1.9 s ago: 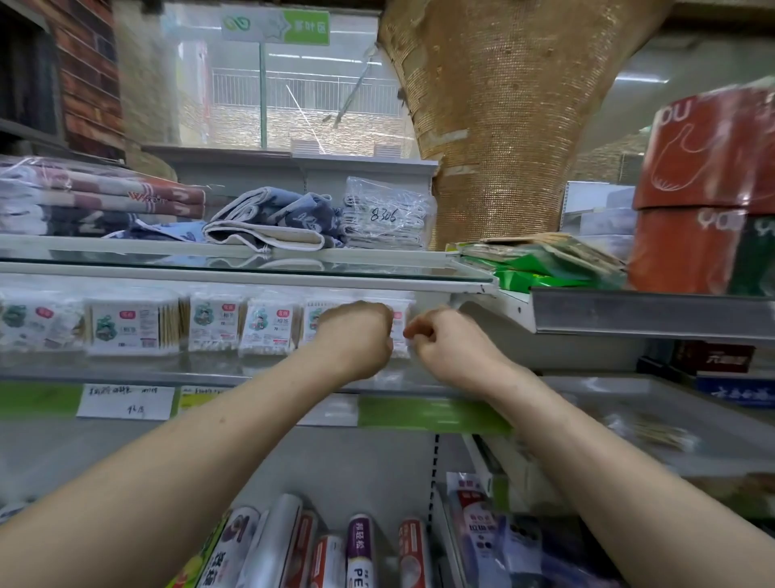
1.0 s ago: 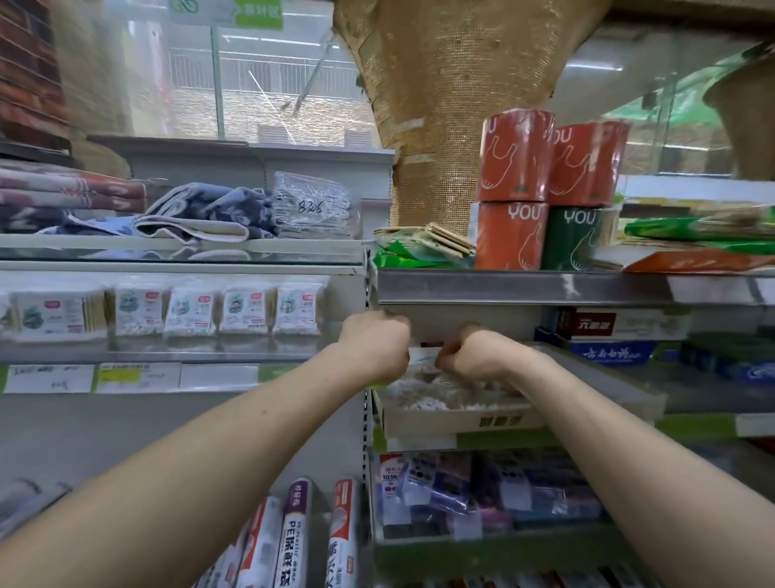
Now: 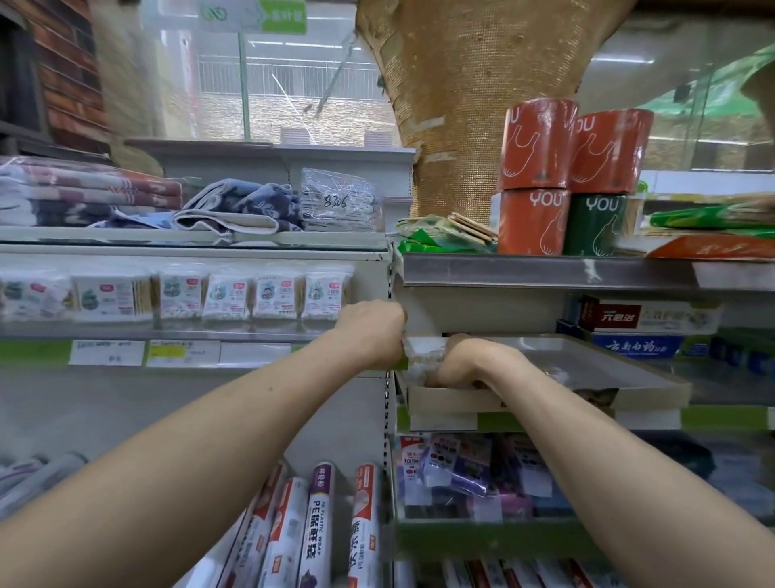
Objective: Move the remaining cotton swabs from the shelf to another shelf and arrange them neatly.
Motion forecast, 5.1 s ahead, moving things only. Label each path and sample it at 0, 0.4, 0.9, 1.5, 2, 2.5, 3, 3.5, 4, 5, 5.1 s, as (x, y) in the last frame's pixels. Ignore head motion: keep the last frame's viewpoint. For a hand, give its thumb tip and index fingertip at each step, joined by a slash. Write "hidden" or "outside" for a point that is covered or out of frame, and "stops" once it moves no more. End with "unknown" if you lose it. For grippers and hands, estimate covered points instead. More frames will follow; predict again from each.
clear bag of cotton swabs: (426, 370) (441, 345) (363, 317) (317, 299) (313, 301) (309, 301) (292, 295) (279, 293) (211, 290) (182, 291) (181, 291)
left hand: (391, 334)/(392, 333) (378, 329)/(383, 334) (322, 313)/(331, 295) (307, 304)/(304, 305) (300, 299)/(299, 304) (299, 300)/(298, 299) (287, 290)/(281, 289) (269, 305)/(273, 289) (200, 312)/(191, 296) (150, 317)/(164, 307) (145, 316)/(164, 307)
right hand: (423, 382)/(443, 374) (445, 319)/(454, 312) (377, 308)/(369, 309) (324, 282)/(325, 291) (326, 285)/(326, 297) (315, 272)/(312, 283) (303, 306)/(313, 308) (289, 296)/(300, 297) (220, 295)/(227, 304) (196, 305)/(196, 307) (198, 306)/(198, 308)

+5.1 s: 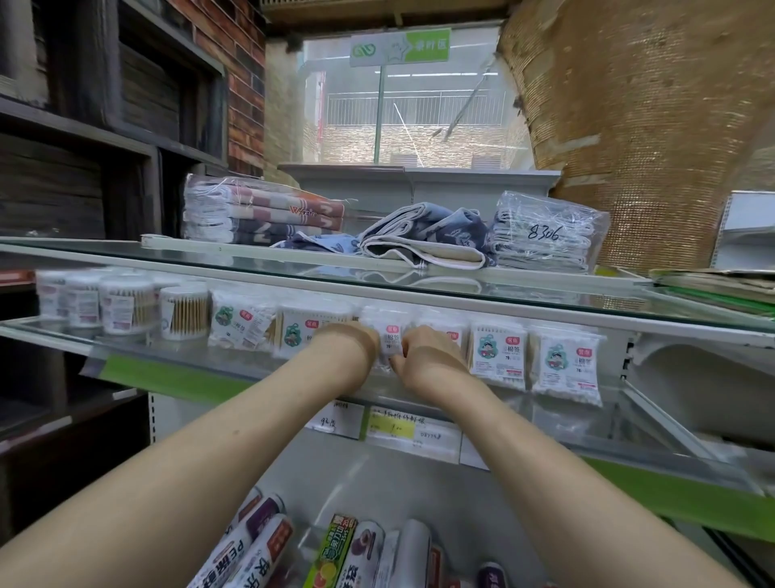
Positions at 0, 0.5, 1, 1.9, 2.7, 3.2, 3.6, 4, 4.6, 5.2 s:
clear bag of cotton swabs: hidden hidden hidden outside outside outside (698, 470) (624, 393) (526, 374) (518, 378)
left hand: (348, 363)/(361, 351) (389, 356)/(397, 360) (638, 414)/(632, 413) outside outside outside/(772, 477) (672, 422)/(630, 404) (601, 400)/(590, 399) (523, 392)/(525, 396) (508, 387)/(502, 384)
right hand: (402, 356)/(403, 359) (451, 366)/(455, 377) (708, 441)/(701, 463) outside outside outside (717, 470)/(690, 468) (605, 387)/(613, 385) (559, 394)/(540, 350) (534, 354)/(530, 349)

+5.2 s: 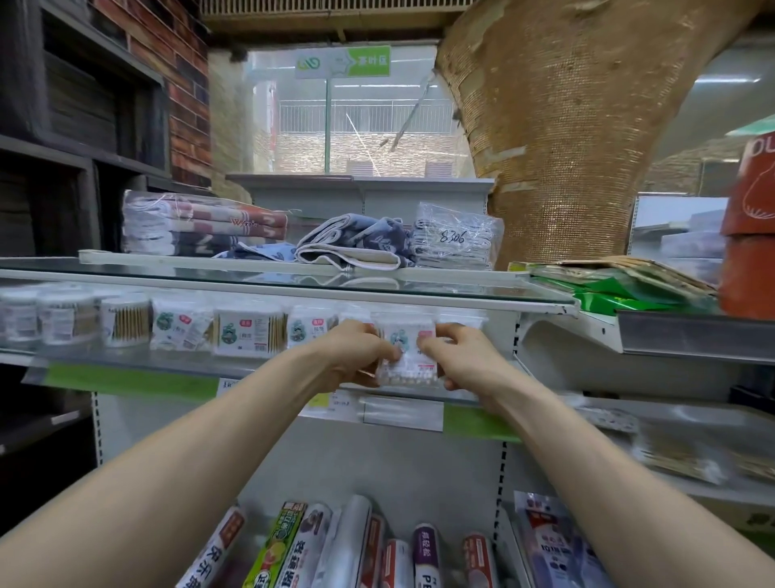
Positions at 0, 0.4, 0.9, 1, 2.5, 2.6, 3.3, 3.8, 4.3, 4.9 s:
clear bag of cotton swabs: (407, 352) (396, 345) (381, 344) (378, 342) (363, 336) stops
clear bag of cotton swabs: (678, 457) (678, 457) (678, 457) (678, 457) (678, 457) (678, 457) (678, 457) (678, 457) (663, 450) (685, 456)
left hand: (398, 358)/(395, 357) (384, 352)/(380, 354) (368, 371)/(358, 367) (365, 363)/(351, 362) (338, 353)/(340, 322) (343, 351)/(341, 336) (528, 374)/(515, 376) (653, 411)/(636, 405) (648, 411)/(629, 400) (647, 413)/(627, 402)
right hand: (417, 332)/(421, 330) (405, 365)/(412, 377) (395, 351)/(406, 365) (394, 346)/(400, 360) (375, 347)/(388, 348) (383, 347)/(388, 350) (554, 383)/(553, 398) (691, 410)/(685, 418) (689, 480)/(675, 430) (705, 475)/(725, 459)

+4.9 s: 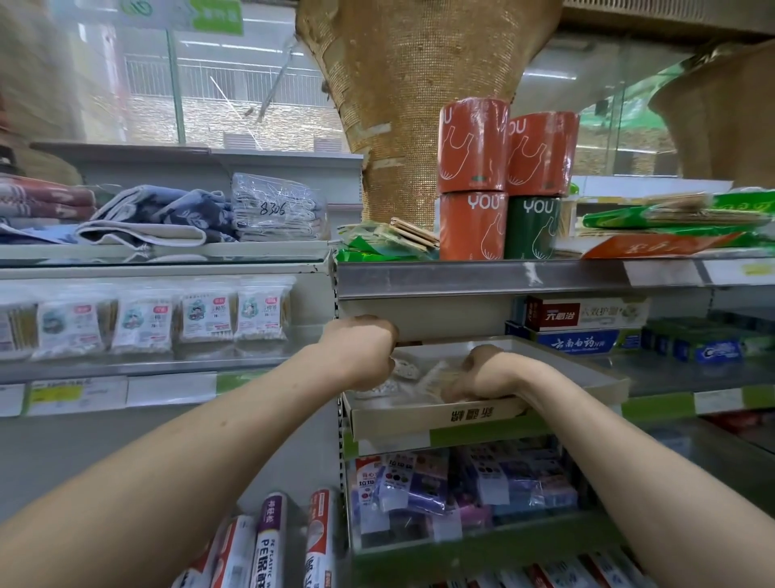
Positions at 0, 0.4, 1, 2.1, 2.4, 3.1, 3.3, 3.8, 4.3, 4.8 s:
clear bag of cotton swabs: (441, 381) (409, 352) (292, 347) (209, 318) (213, 322) (214, 325) (210, 324) (210, 325) (211, 321) (206, 316)
left hand: (392, 350)/(385, 344) (381, 342)/(363, 345) (277, 338)/(285, 326) (195, 328)/(203, 320) (191, 311)/(187, 319) (200, 317)/(198, 318) (194, 321)/(188, 319) (195, 341)/(187, 341) (180, 337)/(187, 333) (179, 335)/(183, 326)
right hand: (438, 392)/(464, 377) (431, 332)/(423, 345) (293, 334)/(306, 332) (212, 325)/(215, 305) (208, 309)/(216, 316) (226, 293)/(219, 311) (209, 323)/(215, 326) (225, 326)/(227, 316) (235, 320)/(217, 321) (213, 334)/(209, 319)

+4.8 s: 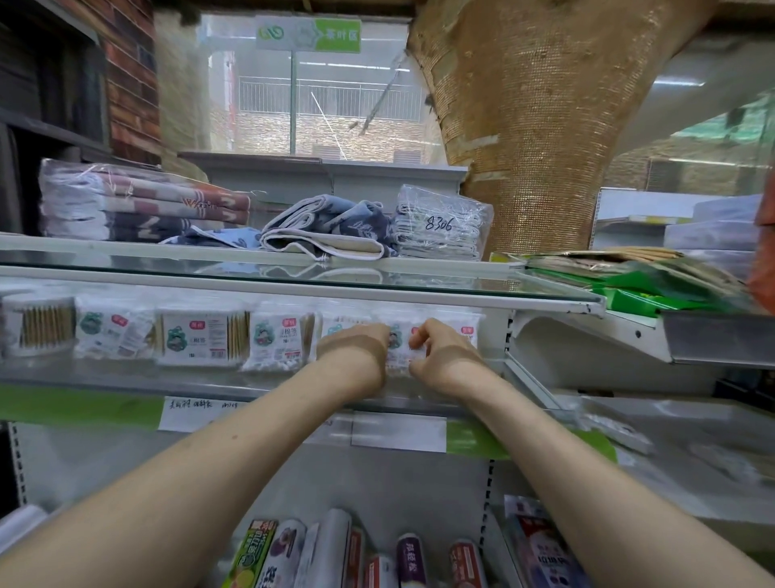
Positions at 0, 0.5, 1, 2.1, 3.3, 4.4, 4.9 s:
clear bag of cotton swabs: (618, 432) (618, 432) (618, 432) (618, 432) (710, 427) (601, 436) (548, 415)
left hand: (375, 360)/(381, 351) (378, 366)/(381, 350) (417, 357)/(420, 359) (610, 390)/(614, 398) (732, 460)/(678, 412) (605, 416)/(598, 424) (520, 387)/(525, 409)
right hand: (412, 364)/(409, 346) (421, 373)/(402, 354) (475, 360)/(456, 360) (683, 427)/(651, 429) (727, 394)/(736, 418) (617, 386)/(594, 403) (570, 349)/(589, 395)

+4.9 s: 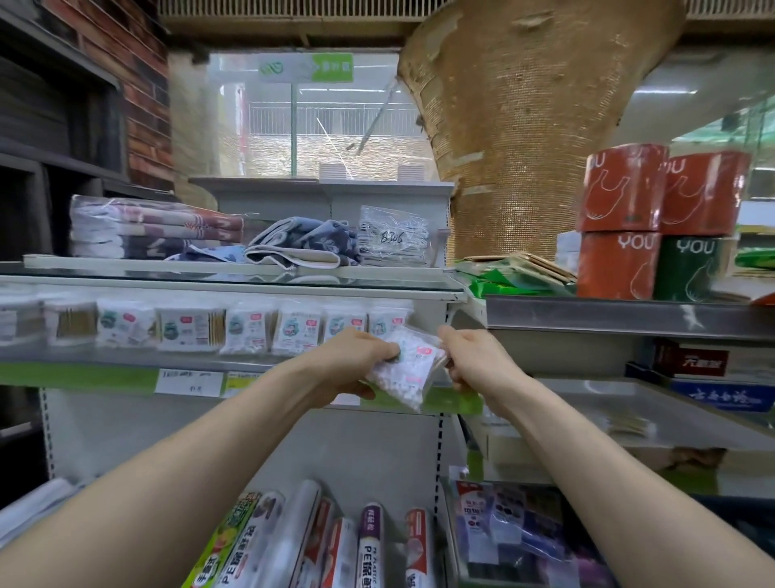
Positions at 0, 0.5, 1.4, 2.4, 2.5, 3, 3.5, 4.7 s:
clear bag of cotton swabs: (407, 366) (392, 345) (383, 336) (392, 334) stops
left hand: (397, 351)/(398, 365) (378, 343)/(375, 353) (359, 359)/(354, 352) (375, 350)/(380, 337) (377, 352)/(381, 340) (377, 351)/(381, 342) (410, 356)/(410, 361) (568, 402)/(567, 405)
right hand: (438, 325)/(443, 355) (403, 333)/(402, 349) (390, 344)/(396, 343) (400, 333)/(406, 331) (402, 331)/(410, 322) (404, 341)/(397, 337) (439, 348)/(433, 352) (627, 415)/(619, 421)

